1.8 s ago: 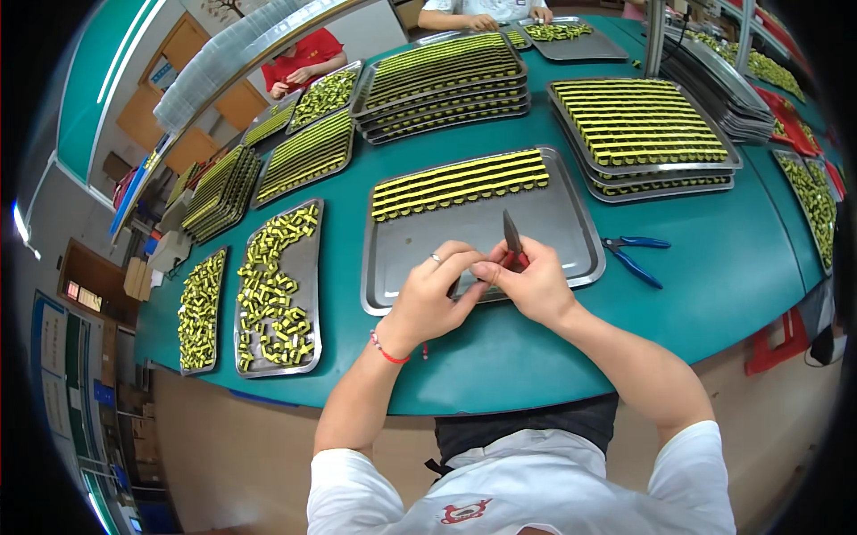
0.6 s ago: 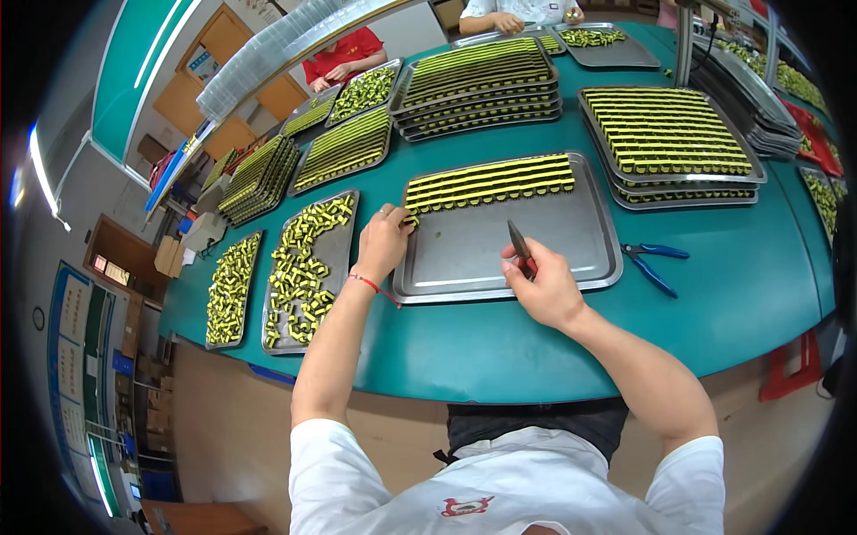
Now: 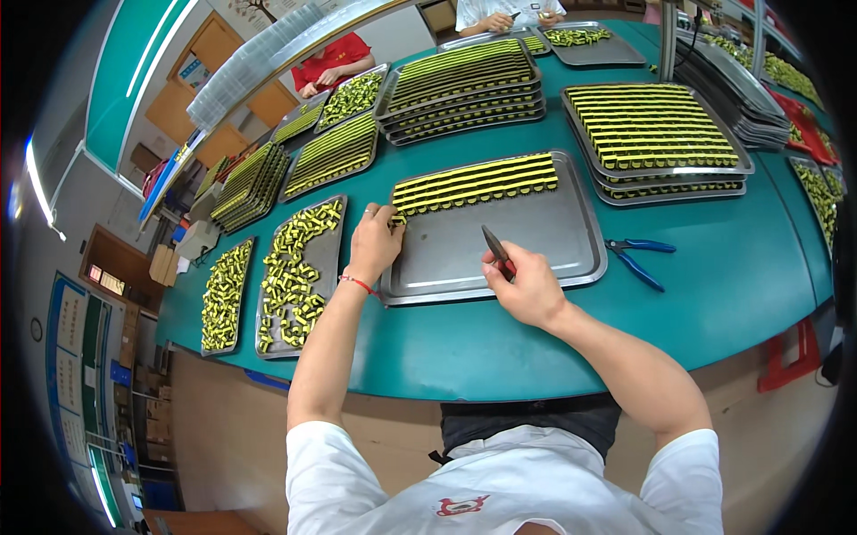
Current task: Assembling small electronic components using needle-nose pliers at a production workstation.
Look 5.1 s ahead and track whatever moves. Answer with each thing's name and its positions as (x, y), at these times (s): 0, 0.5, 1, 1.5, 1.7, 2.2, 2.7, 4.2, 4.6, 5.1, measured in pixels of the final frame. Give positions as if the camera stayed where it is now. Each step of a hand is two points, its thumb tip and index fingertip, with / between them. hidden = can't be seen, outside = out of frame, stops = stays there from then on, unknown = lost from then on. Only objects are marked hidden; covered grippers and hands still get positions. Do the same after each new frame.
red-handled needle-nose pliers: (502, 257) (504, 257) (469, 317) (468, 313) (481, 296) (486, 299) (495, 289) (489, 298) (480, 312) (487, 307)
dark gray square plate: hidden hidden hidden hidden (345, 257) (435, 272) (443, 285) (433, 283) stops
small yellow and black transformer: hidden hidden hidden (307, 289) (356, 233) (450, 260) (464, 268) (449, 258) (450, 263) (460, 263)
left hand: (399, 227)/(394, 215) (399, 228)/(391, 214) (323, 266)/(315, 274) (319, 292)/(316, 280) (341, 225)/(361, 220) (464, 261)/(458, 242) (467, 268)/(477, 258) (436, 257)/(467, 242) (432, 257)/(479, 245) (453, 274)/(460, 241)
right hand: (488, 268)/(490, 263) (488, 269)/(492, 263) (466, 330)/(470, 321) (491, 330)/(469, 324) (493, 326)/(468, 316) (499, 331)/(469, 308) (503, 323)/(474, 308) (505, 328)/(466, 310) (500, 343)/(452, 326) (498, 337)/(473, 324)

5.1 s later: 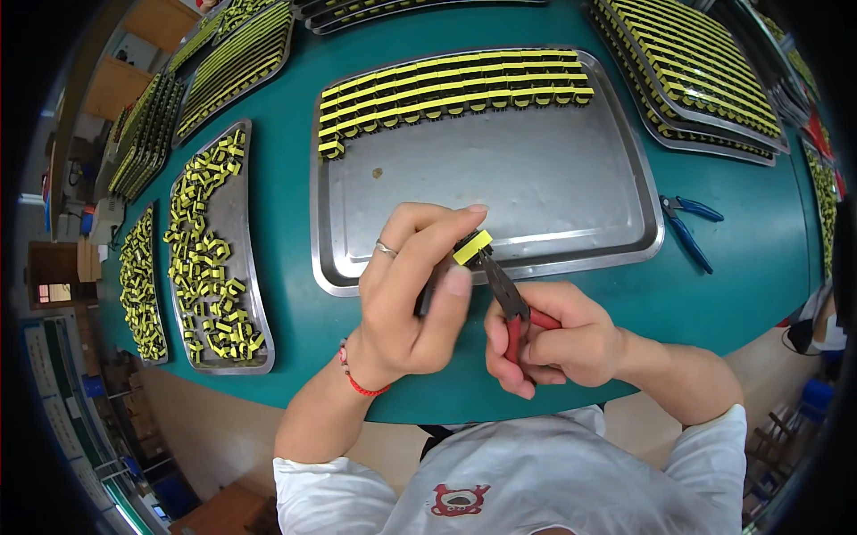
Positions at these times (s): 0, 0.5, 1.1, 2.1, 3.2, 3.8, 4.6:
red-handled needle-nose pliers: (514, 310) (509, 312) (512, 318) (507, 322) (580, 295) (538, 284) (567, 246)
dark gray square plate: (427, 294) (436, 300) (431, 297) (423, 291) (453, 268) (460, 283) (458, 273)
small yellow and black transformer: (473, 249) (470, 255) (467, 258) (460, 258) (509, 281) (485, 287) (467, 263)
left hand: (459, 266)/(473, 207) (465, 260)/(478, 219) (464, 267)/(478, 229) (467, 264)/(474, 232) (380, 219)/(481, 199) (407, 265)/(510, 216) (468, 234)/(481, 199)
right hand: (534, 359)/(496, 346) (530, 358)/(495, 348) (539, 369)/(504, 358) (537, 370)/(497, 368) (507, 308)/(518, 258) (493, 308)/(497, 270) (524, 258)/(512, 228)

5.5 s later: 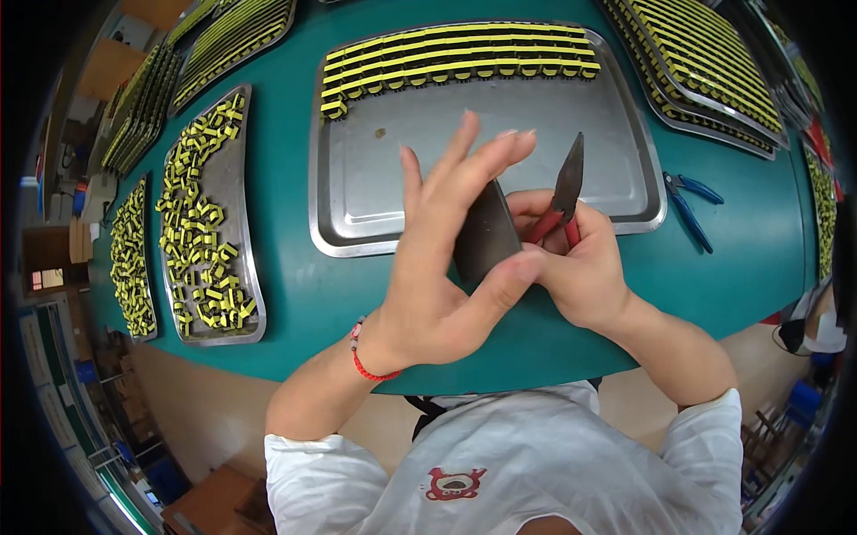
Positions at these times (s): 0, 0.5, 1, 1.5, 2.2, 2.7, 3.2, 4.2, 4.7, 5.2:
red-handled needle-nose pliers: (562, 209) (550, 214) (535, 184) (528, 205) (556, 236) (560, 246) (581, 278) (468, 90) (368, 93) (351, 90)
dark gray square plate: (486, 238) (495, 249) (520, 260) (526, 283) (472, 238) (486, 234) (414, 202) (239, 151) hidden hidden
small yellow and black transformer: hidden hidden hidden hidden (493, 246) (502, 250) (531, 239) (438, 117) (390, 110) (356, 108)
left hand: (526, 264)/(510, 146) (547, 283)/(499, 163) (568, 318)/(528, 197) (569, 338)/(536, 220) (485, 282)/(512, 169) (475, 251)/(520, 189) (378, 161)/(420, 169) (264, 116)/(292, 149) (332, 102)/(323, 105) (337, 103)/(331, 108)
right hand: (503, 255)/(495, 208) (508, 262)/(487, 211) (539, 261)/(488, 235) (552, 274)/(481, 247) (493, 283)/(500, 228) (493, 283)/(510, 237) (507, 260)/(549, 231) (434, 135)/(446, 116) (378, 113)/(389, 100) (366, 106)/(373, 91)

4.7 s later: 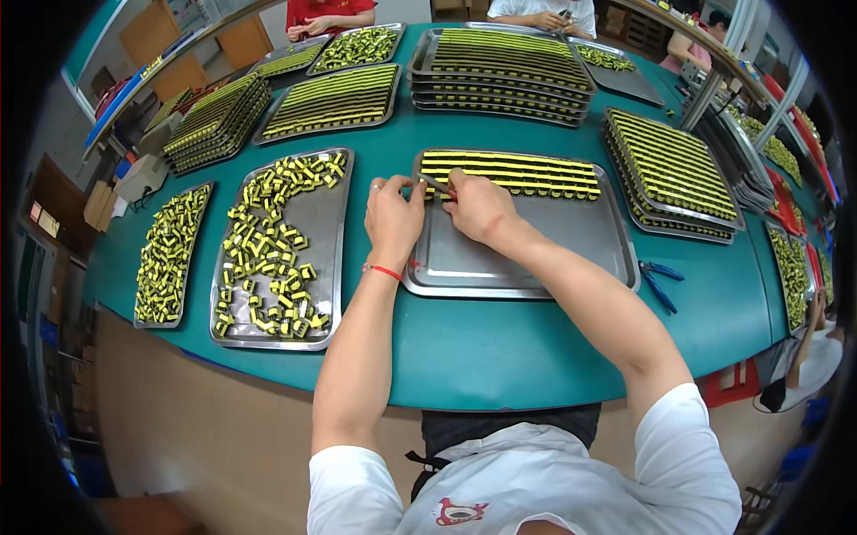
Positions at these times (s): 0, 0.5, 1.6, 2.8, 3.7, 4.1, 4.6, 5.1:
red-handled needle-nose pliers: (445, 189) (431, 183) (494, 381) (565, 259) (553, 308) (557, 310) (549, 321) (552, 317)
dark gray square plate: hidden hidden hidden (488, 258) (500, 268) (505, 262) (512, 277) (509, 276)
small yellow and black transformer: (465, 204) (435, 197) stops
small yellow and black transformer: hidden hidden (272, 201) (506, 219) (527, 256) (528, 252) (534, 267) (538, 268)
left hand: (418, 187)/(409, 188) (420, 190)/(413, 193) (298, 188)/(296, 194) (505, 219)/(513, 205) (532, 268)/(529, 234) (519, 247)/(539, 243) (520, 256)/(545, 264) (529, 260)/(549, 261)
right hand: (449, 205)/(458, 198) (440, 198)/(446, 189) (506, 374)/(491, 364) (552, 288)/(543, 260) (561, 344)/(537, 327) (570, 345)/(548, 331) (569, 354)/(533, 342) (565, 351)/(546, 337)

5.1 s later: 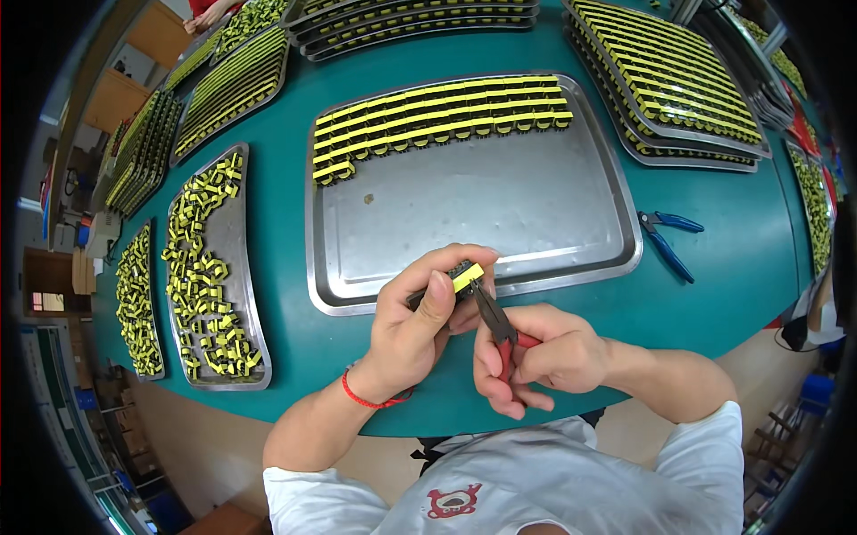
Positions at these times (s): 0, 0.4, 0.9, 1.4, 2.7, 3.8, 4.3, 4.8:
red-handled needle-nose pliers: (503, 334) (500, 329) (494, 329) (499, 334) (493, 329) (530, 315) (520, 317) (549, 289)
dark gray square plate: (419, 301) (424, 316) (432, 314) (427, 319) (421, 300) (446, 304) (452, 310) (444, 305)
small yellow and black transformer: (466, 278) (460, 275) (461, 277) (460, 280) (455, 274) (472, 310) (469, 312) (452, 291)
left hand: (440, 280)/(490, 254) (455, 287)/(464, 240) (460, 282)/(464, 248) (452, 285)/(467, 253) (466, 284)/(460, 255) (376, 287)/(500, 245) (420, 286)/(509, 256) (442, 258)/(475, 235)
right hand: (524, 380)/(493, 368) (519, 370)/(491, 357) (508, 369)/(483, 363) (520, 378)/(488, 373) (519, 372)/(486, 369) (472, 338)/(480, 292) (469, 336)/(476, 295) (504, 293)/(494, 262)

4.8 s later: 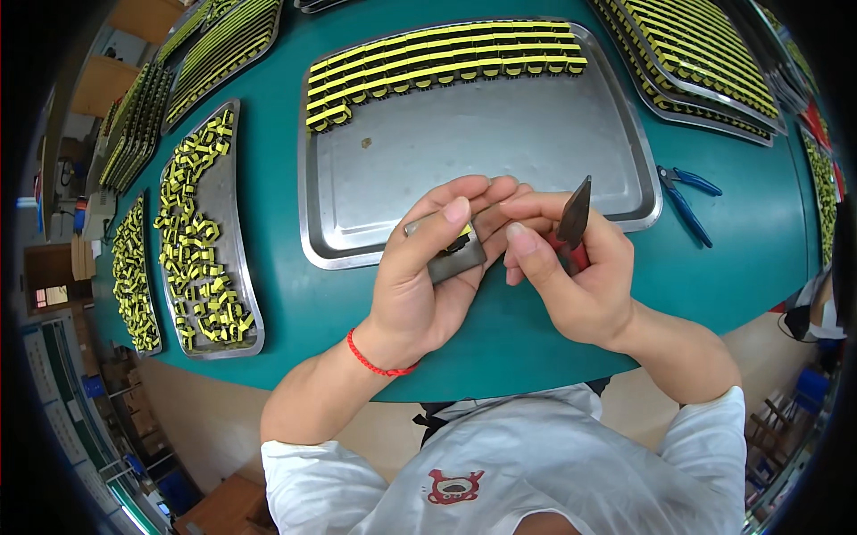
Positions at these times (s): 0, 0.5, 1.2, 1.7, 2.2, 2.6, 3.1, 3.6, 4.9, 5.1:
red-handled needle-nose pliers: (569, 238) (562, 241) (546, 255) (543, 256) (549, 243) (556, 221) (548, 214) (547, 223) stops
dark gray square plate: (450, 254) (447, 247) (437, 261) (439, 294) (467, 274) (490, 257) (494, 250) (506, 267) stops
small yellow and black transformer: (459, 238) (447, 244) (456, 271) (462, 283) (493, 262) hidden hidden hidden hidden hidden
left hand: (448, 199)/(485, 176) (457, 214)/(467, 182) (487, 249)/(480, 194) (487, 258)/(497, 202) (506, 276)/(499, 171) (545, 291)/(486, 174) (541, 272)/(479, 165) (550, 288)/(504, 192) stops
right hand: (518, 241)/(507, 207) (515, 241)/(503, 213) (501, 287)/(486, 247) (499, 300)/(479, 254) (490, 289)/(483, 237) (510, 264)/(490, 216) (510, 267)/(487, 217) (515, 283)/(487, 231) (512, 291)/(484, 221) (512, 291)/(483, 224)

